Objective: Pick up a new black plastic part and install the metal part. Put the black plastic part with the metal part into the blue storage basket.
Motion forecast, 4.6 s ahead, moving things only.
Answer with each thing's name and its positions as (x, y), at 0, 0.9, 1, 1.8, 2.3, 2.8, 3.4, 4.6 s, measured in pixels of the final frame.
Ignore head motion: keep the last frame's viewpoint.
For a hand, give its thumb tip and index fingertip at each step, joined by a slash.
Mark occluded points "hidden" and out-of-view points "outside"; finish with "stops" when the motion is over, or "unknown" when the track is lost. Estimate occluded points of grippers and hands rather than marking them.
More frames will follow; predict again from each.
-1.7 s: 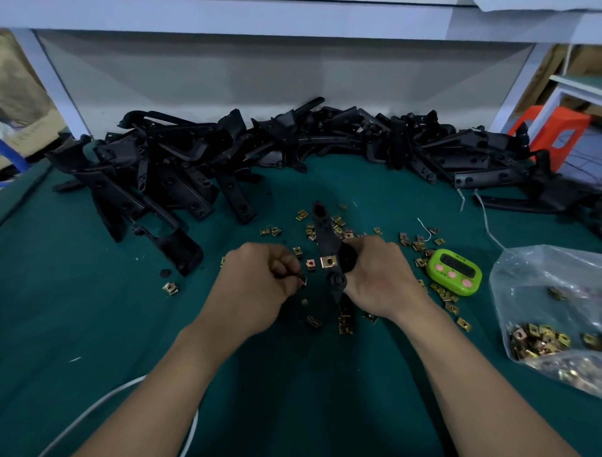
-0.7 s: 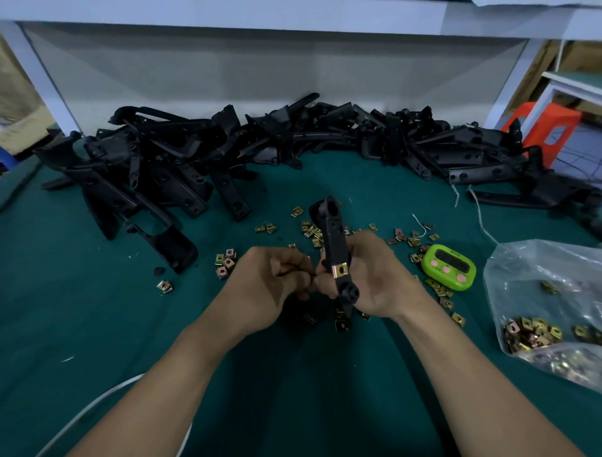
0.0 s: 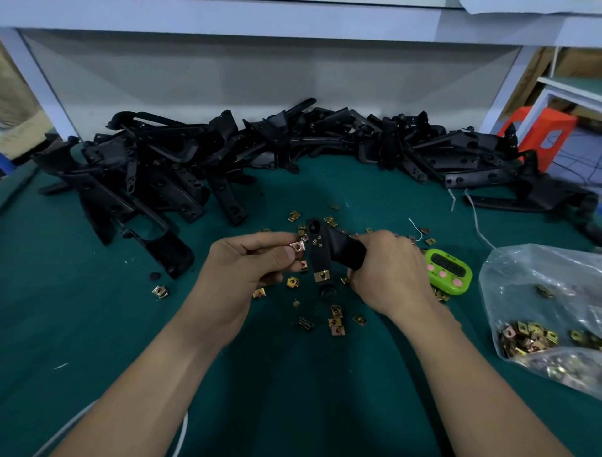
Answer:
black plastic bracket: (329, 254) (321, 257) (319, 256) (310, 263) (315, 264) (347, 239) outside hidden
small brass clip: (297, 247) (298, 251) (296, 251) (296, 251) (300, 257) (329, 216) outside hidden
left hand: (293, 252)/(300, 235) (299, 259)/(295, 244) (298, 254)/(294, 233) (290, 250)/(299, 224) (297, 255)/(303, 225) (318, 210)/(320, 184) outside (363, 168)/(396, 158)
right hand: (356, 266)/(356, 263) (361, 265)/(352, 261) (366, 265)/(353, 260) (343, 280)/(344, 273) (359, 272)/(348, 266) (355, 288)/(370, 286) outside (425, 189)/(411, 191)

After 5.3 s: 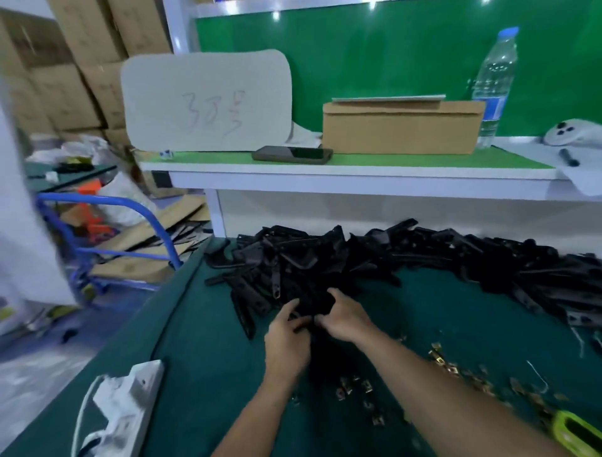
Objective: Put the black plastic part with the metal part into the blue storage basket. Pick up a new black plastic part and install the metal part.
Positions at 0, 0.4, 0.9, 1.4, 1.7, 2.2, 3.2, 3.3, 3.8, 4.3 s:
black plastic bracket: (318, 298) (403, 306) (428, 397) (479, 399) (450, 398) (450, 370) (473, 369) (475, 374) (475, 374) (454, 399)
black plastic bracket: (315, 337) (345, 377) (327, 370) stops
small brass clip: hidden hidden hidden hidden hidden (403, 399) (438, 411) (433, 405) (426, 404) (419, 394)
left hand: (300, 334)/(298, 302) (324, 341)/(335, 316) (400, 392)/(413, 400) outside/(453, 446) (430, 454)/(407, 390) (398, 400)/(404, 402) (437, 419)/(444, 399) (432, 412)/(439, 399) (427, 408)/(436, 398) (422, 384)/(421, 387)
right hand: (314, 314)/(327, 286) (395, 332)/(400, 298) (434, 449)/(414, 410) (473, 426)/(475, 418) (458, 423)/(468, 417) (440, 393)/(441, 399) (440, 405)/(444, 415) (440, 399)/(441, 413) (438, 406)/(436, 404) (456, 420)/(448, 409)

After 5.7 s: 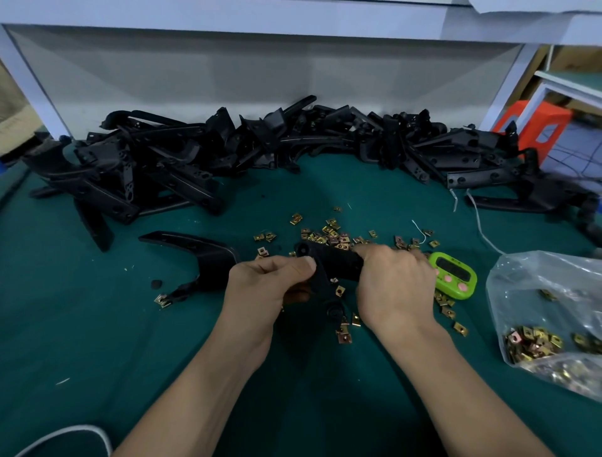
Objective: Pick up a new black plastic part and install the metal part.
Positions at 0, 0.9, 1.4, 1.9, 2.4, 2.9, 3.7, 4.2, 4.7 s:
black plastic bracket: (327, 267) (351, 248) (366, 218) (351, 253) (347, 255) (344, 257) (322, 265) (331, 260) (334, 263)
small brass clip: (309, 261) (343, 222) (388, 194) (338, 230) (333, 235) (328, 243) (301, 260) (316, 239) (319, 247)
small brass clip: hidden hidden (331, 279) (303, 261) (323, 269) (324, 272) (326, 272) (326, 271) (327, 279)
left hand: (313, 263)/(314, 274) (292, 254)/(304, 253) (324, 279)/(330, 261) (309, 269)/(307, 258) (327, 278)/(323, 262) (326, 279)/(323, 268) (325, 286)/(324, 266) (318, 264)/(331, 261) (319, 273)/(313, 241)
right hand: (384, 277)/(355, 265) (340, 279)/(347, 286) (328, 266)/(331, 274) (363, 266)/(367, 270) (366, 271)/(362, 263) (380, 270)/(368, 264) (377, 268)/(359, 267) (346, 276)/(353, 269) (345, 275)/(359, 276)

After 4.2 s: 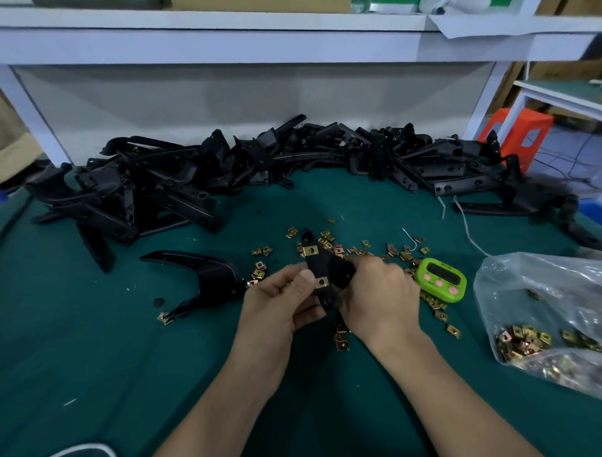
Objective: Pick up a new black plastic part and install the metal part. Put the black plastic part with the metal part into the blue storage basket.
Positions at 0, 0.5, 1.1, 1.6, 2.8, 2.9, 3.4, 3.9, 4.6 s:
black plastic bracket: (325, 270) (329, 273) (599, 290) hidden hidden hidden hidden hidden hidden
black plastic bracket: (215, 280) (215, 280) (215, 280) hidden (216, 277) (200, 272) (261, 240) (289, 267) (322, 290)
small brass clip: (310, 251) (314, 258) (550, 233) hidden hidden hidden hidden hidden hidden
small brass clip: (322, 282) (323, 289) (532, 263) hidden hidden hidden hidden hidden hidden
left hand: (313, 275)/(325, 271) (315, 284)/(308, 254) (506, 251)/(526, 245) outside (202, 270)/(198, 238) (192, 269)/(176, 250) (252, 257)/(245, 233) (280, 257)/(286, 264) (294, 283)/(301, 285)
right hand: (341, 285)/(348, 278) (340, 284)/(354, 285) outside/(598, 314) outside (234, 261)/(235, 241) (213, 261)/(212, 256) (274, 255)/(277, 244) (294, 288)/(285, 239) (311, 292)/(313, 245)

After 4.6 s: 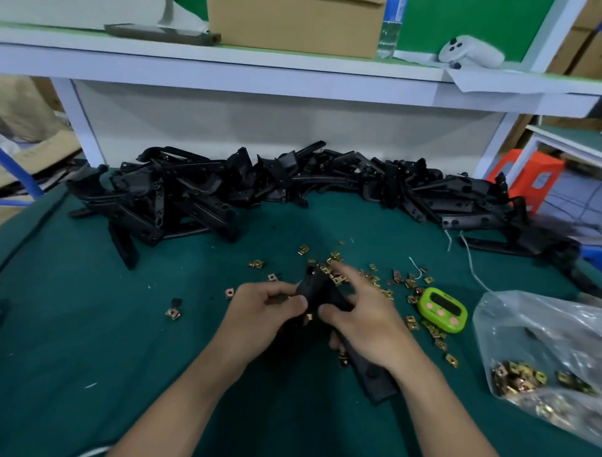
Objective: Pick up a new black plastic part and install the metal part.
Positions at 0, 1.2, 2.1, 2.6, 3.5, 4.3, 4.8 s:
black plastic bracket: (331, 306) (363, 289) (345, 284) (351, 284) (337, 307) (325, 311) (321, 315)
small brass clip: hidden (276, 281) (305, 299) (313, 309) (317, 308) (307, 299) (308, 302)
left hand: (305, 297)/(312, 300) (274, 295)/(285, 286) (298, 302)/(304, 291) (311, 310)/(317, 307) (314, 309)/(315, 314) (303, 296)/(307, 302) (307, 301)/(307, 315)
right hand: (320, 308)/(325, 263) (348, 298)/(355, 303) (309, 304)/(314, 296) (317, 314)/(322, 313) (362, 299)/(339, 278) (358, 304)/(342, 298) (360, 311)/(344, 309)

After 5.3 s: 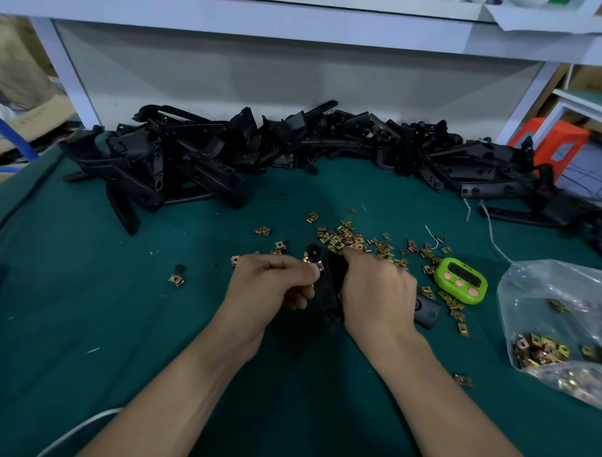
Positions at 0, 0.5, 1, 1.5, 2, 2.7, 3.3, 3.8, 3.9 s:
black plastic bracket: (328, 281) (327, 279) (349, 268) (345, 271) (336, 283) (344, 275) (344, 270) (330, 278) (330, 279)
small brass clip: (318, 267) (317, 259) (341, 248) (338, 250) (329, 263) (334, 255) (335, 250) (319, 261) (318, 261)
small brass clip: hidden hidden hidden (302, 267) (308, 263) (320, 272) (337, 285) hidden hidden
left hand: (317, 270)/(317, 284) (302, 242)/(305, 268) (297, 287)/(301, 286) (290, 274)/(305, 261) (303, 267)/(310, 261) (315, 276)/(312, 294) (337, 282)/(334, 301) (337, 288)/(328, 309) (339, 289)/(329, 311)
right hand: (367, 281)/(347, 270) (343, 292)/(338, 271) (353, 284)/(350, 263) (353, 281)/(342, 262) (321, 270)/(312, 276) (354, 284)/(344, 261) (373, 271)/(361, 258) (335, 287)/(340, 276) (337, 285)/(340, 275)

